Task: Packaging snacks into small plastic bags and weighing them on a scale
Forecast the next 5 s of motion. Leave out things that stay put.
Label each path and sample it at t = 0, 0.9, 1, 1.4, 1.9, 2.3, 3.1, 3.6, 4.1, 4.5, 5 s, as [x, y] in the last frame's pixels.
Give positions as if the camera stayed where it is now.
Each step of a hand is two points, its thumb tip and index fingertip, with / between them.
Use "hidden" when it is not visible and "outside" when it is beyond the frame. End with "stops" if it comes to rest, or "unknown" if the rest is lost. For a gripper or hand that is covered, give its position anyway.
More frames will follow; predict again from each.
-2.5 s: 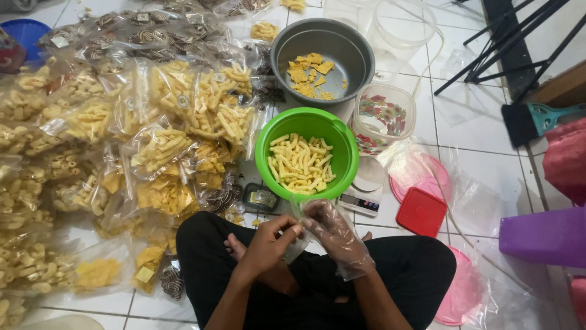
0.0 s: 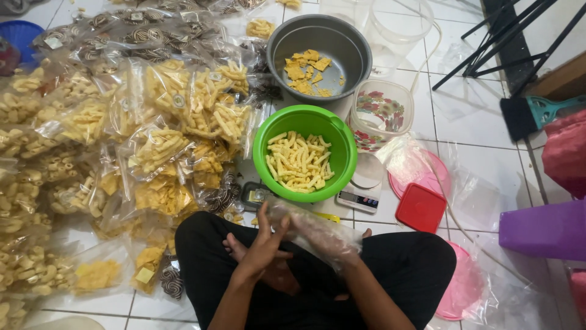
clear plastic bag: [307, 229] [255, 209] [254, 205] [260, 199] [264, 186] [268, 179] [267, 172] [269, 169] [273, 166] stops
handful of yellow snack sticks: hidden hidden hidden hidden hidden hidden [315, 147] [309, 142] [299, 153] [293, 155] [303, 147]
left hand: [286, 218]/[269, 198] [204, 193]/[214, 192] [198, 192]/[212, 193] [209, 189]/[220, 190] [213, 176]/[220, 172] [217, 170]/[224, 167] [218, 168]/[221, 167] [232, 161]/[225, 171] [238, 160]/[239, 167] [236, 158]/[239, 165] [234, 159]/[242, 163]
right hand: [333, 221]/[306, 214] [305, 197]/[299, 195] [308, 179]/[306, 174] [294, 165]/[301, 157] [300, 181]/[299, 163] [299, 186]/[299, 171] [307, 163]/[311, 150] [302, 154]/[304, 143] [280, 183]/[275, 165] [279, 180]/[281, 165] [289, 170]/[286, 150]

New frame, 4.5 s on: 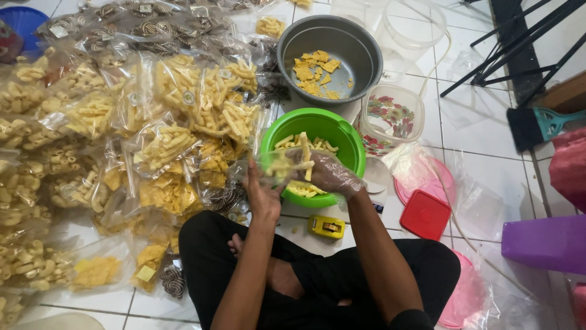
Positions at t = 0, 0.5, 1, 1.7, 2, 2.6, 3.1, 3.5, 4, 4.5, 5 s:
clear plastic bag: [282, 166] [283, 163] [288, 160] [294, 161] [295, 163] [289, 157] stops
handful of yellow snack sticks: [305, 157] [315, 150] [318, 147] hidden hidden hidden hidden hidden hidden hidden hidden
left hand: [248, 158]/[248, 165] [245, 159]/[251, 162] [245, 158]/[252, 159] [254, 154]/[261, 160] [250, 158]/[266, 157] [235, 162]/[251, 157] [238, 162]/[251, 160] [237, 161]/[251, 158] [237, 159]/[251, 156] [238, 160]/[250, 157] [238, 160]/[247, 160]
right hand: [290, 181]/[291, 166] [300, 172]/[298, 152] [315, 171]/[313, 135] [292, 160]/[287, 151] [299, 157]/[289, 152] [313, 167]/[317, 152] [303, 188]/[312, 184] [308, 195]/[317, 189] [297, 196]/[305, 190] [299, 194]/[302, 188] [315, 166]/[316, 158]

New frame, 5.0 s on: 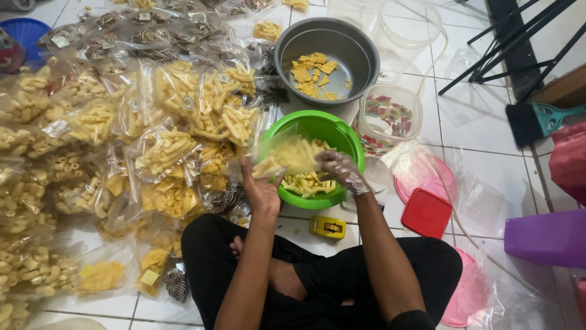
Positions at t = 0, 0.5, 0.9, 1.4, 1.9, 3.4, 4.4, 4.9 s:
handful of yellow snack sticks: hidden hidden hidden hidden hidden hidden [327, 146] [341, 130]
left hand: [239, 161]/[247, 161] [241, 156]/[240, 163] [251, 154]/[242, 162] [261, 153]/[256, 160] [250, 159]/[268, 155] [248, 157]/[263, 153] [250, 158]/[250, 161] [251, 158]/[249, 161]
right hand: [316, 165]/[316, 158] [338, 155]/[330, 144] [323, 161]/[316, 152] [288, 155]/[280, 146] [322, 124]/[314, 113] [307, 187]/[311, 183] [322, 157]/[321, 148] [335, 132]/[342, 123]

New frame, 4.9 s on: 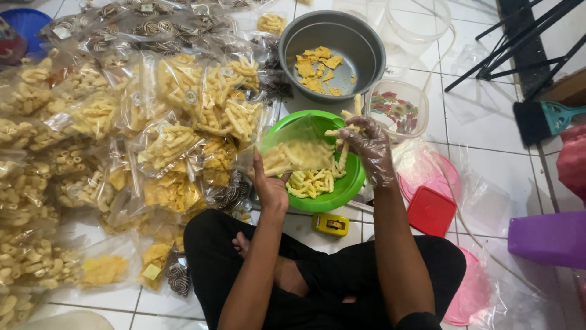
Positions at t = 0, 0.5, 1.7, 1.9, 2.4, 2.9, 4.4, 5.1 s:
handful of yellow snack sticks: [346, 128] [326, 111] hidden hidden hidden hidden hidden hidden
left hand: [254, 155]/[252, 158] [263, 154]/[269, 154] [262, 156]/[284, 149] [259, 154]/[281, 148] [251, 155]/[275, 150] [262, 156]/[288, 151] [262, 156]/[280, 149] [271, 156]/[283, 150]
right hand: [341, 130]/[347, 121] [312, 135]/[314, 123] [309, 148]/[307, 148] [307, 135]/[301, 134] [354, 107]/[352, 100] [332, 143]/[332, 134] [320, 173]/[315, 172] [319, 144]/[317, 135]

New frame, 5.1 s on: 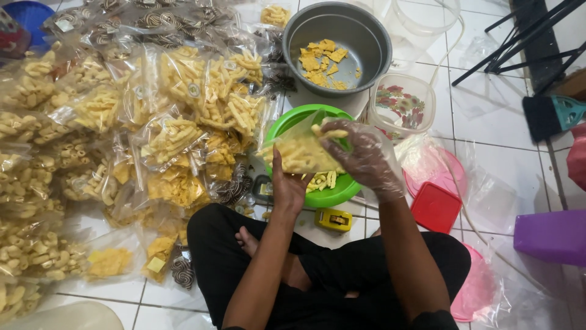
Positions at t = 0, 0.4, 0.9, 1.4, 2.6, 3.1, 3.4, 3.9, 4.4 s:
clear plastic bag: [302, 149] [302, 146] [327, 146] [412, 147] [396, 146] [405, 146] [405, 146] [400, 148] [421, 144]
left hand: [274, 152]/[287, 145] [277, 150]/[293, 145] [303, 146]/[313, 148] [403, 151]/[387, 128] [386, 133]/[392, 132] [414, 135]/[408, 135] [413, 136]/[408, 136] [393, 139]/[403, 135] [373, 146]/[371, 153]
right hand: [323, 140]/[320, 131] [323, 142]/[314, 130] [369, 130]/[352, 129] [447, 144]/[427, 138] [418, 135]/[416, 130] [425, 136]/[414, 135] [423, 137]/[415, 138] [416, 143]/[414, 145] [437, 129]/[424, 124]

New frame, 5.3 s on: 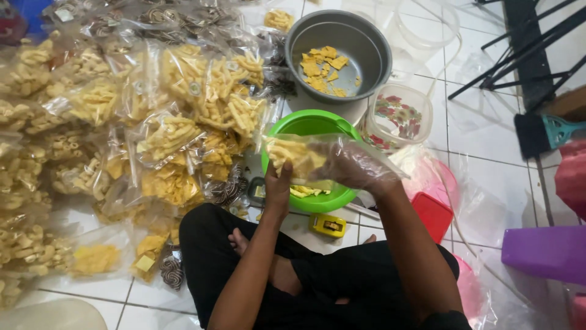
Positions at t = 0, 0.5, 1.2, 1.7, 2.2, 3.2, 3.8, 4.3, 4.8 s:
clear plastic bag: [307, 156] [290, 159] [296, 157] [285, 154] [283, 155] [234, 168] [233, 174] stops
left hand: [288, 161]/[283, 152] [280, 162]/[270, 156] [271, 158]/[266, 154] [253, 156]/[266, 151] [252, 152]/[278, 152] [209, 174]/[230, 164] [207, 182]/[227, 172] [209, 177]/[228, 169] [209, 176]/[228, 170]
right hand: [313, 169]/[310, 146] [295, 172]/[297, 164] [309, 155]/[309, 145] [343, 121]/[345, 109] [313, 160]/[319, 144] [299, 196]/[298, 185] [267, 196]/[271, 196] [270, 195]/[277, 189] [269, 193]/[276, 190]

